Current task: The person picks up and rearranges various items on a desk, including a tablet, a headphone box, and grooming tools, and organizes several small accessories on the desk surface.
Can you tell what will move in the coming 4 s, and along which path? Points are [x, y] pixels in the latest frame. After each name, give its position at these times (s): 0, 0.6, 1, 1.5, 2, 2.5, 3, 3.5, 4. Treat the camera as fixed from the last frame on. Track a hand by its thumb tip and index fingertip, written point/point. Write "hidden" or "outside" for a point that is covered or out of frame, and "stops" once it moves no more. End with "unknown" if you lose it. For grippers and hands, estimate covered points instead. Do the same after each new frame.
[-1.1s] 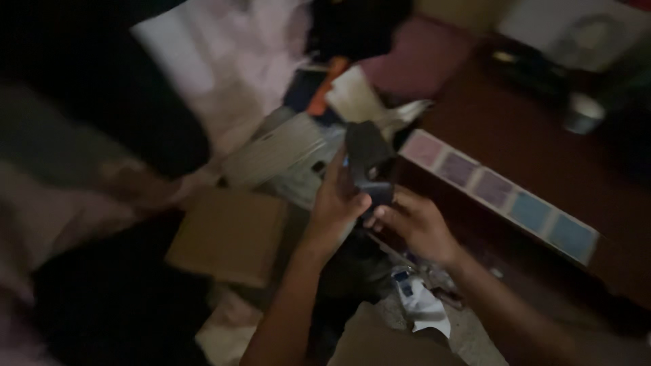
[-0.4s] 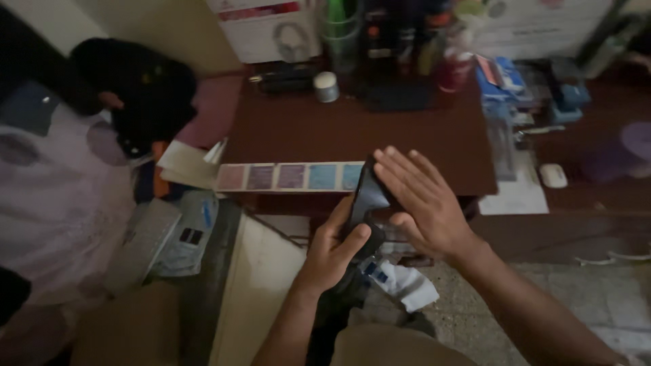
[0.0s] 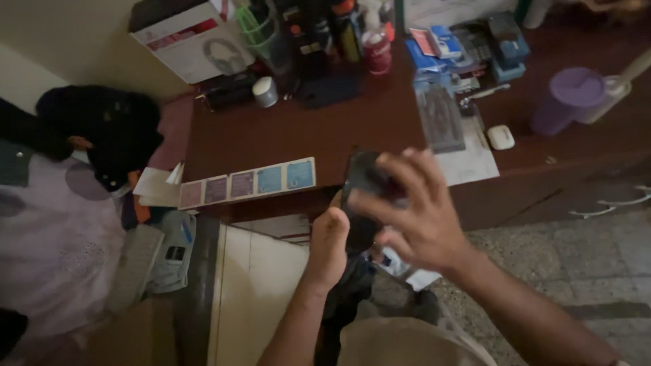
black glasses case: [364, 199] [399, 178] [403, 188] [409, 189] [430, 190] [439, 190] [471, 196] [501, 203] [502, 210]
left hand: [330, 209]/[365, 191] [386, 200]/[396, 180] [419, 230]/[411, 184] [425, 230]/[425, 195] [455, 228]/[450, 191] [446, 223]/[441, 187] [443, 196]/[469, 182] [476, 205]/[488, 179] [482, 206]/[494, 190]
right hand: [369, 249]/[353, 197] [407, 258]/[405, 195] [417, 245]/[419, 169] [441, 240]/[445, 159] [456, 234]/[476, 157] [468, 238]/[490, 154] [544, 249]/[551, 176] [532, 256]/[529, 209] [533, 249]/[525, 216]

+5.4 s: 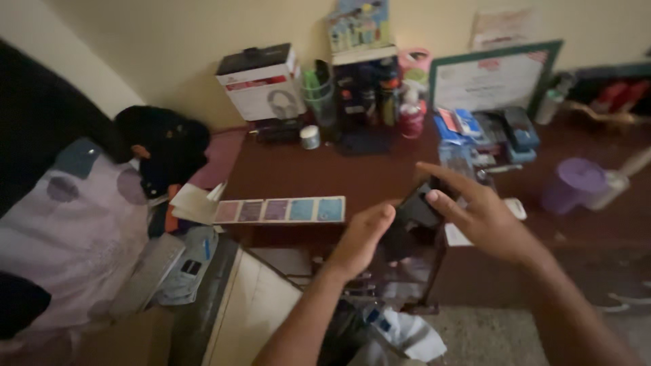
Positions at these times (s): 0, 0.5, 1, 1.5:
black glasses case: [414, 219] [269, 85] [276, 43] [278, 50]
left hand: [383, 205]/[407, 214] [247, 89]/[247, 80] [256, 48]/[254, 42] [259, 56]/[250, 47]
right hand: [431, 192]/[425, 161] [297, 67]/[295, 62] [294, 35]/[303, 29] [301, 45]/[307, 41]

